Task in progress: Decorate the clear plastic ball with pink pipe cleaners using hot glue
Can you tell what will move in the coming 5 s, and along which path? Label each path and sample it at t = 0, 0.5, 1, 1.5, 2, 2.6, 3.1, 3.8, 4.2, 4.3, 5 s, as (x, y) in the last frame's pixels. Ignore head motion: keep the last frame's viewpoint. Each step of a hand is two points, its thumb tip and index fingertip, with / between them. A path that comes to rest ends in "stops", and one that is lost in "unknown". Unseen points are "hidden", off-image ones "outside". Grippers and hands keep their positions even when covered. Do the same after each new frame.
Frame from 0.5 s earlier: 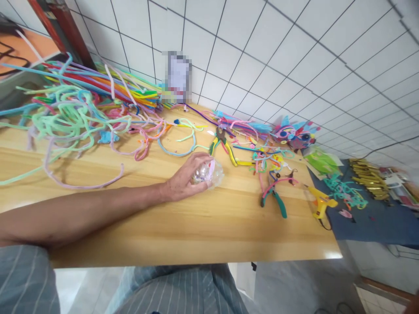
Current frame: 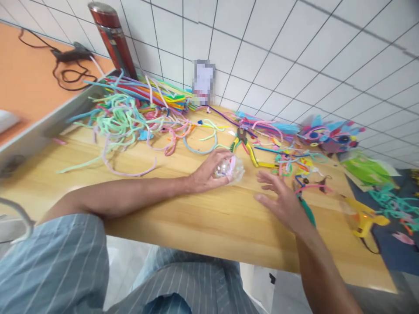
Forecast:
clear plastic ball with pink pipe cleaner: (229, 169) (226, 166) (227, 167) (227, 168) (228, 169) (239, 166) (246, 151) (247, 151) (247, 150) (247, 150) (245, 157)
left hand: (229, 180)/(234, 156) (229, 177)/(233, 152) (230, 180)/(232, 153) (229, 178)/(231, 154) (228, 178)/(233, 155) (240, 176)/(247, 150) (247, 159)/(251, 134) (248, 156)/(253, 141) (248, 157)/(253, 138) (248, 156)/(252, 139) (244, 162)/(252, 146)
right hand: (255, 191)/(258, 172) (234, 186)/(249, 160) (234, 188)/(252, 162) (231, 189)/(249, 162) (225, 191)/(242, 163) (233, 179)/(252, 153) (239, 165)/(255, 141) (240, 164)/(258, 141) (240, 163)/(258, 140) (240, 162)/(258, 140) (314, 181)/(311, 180)

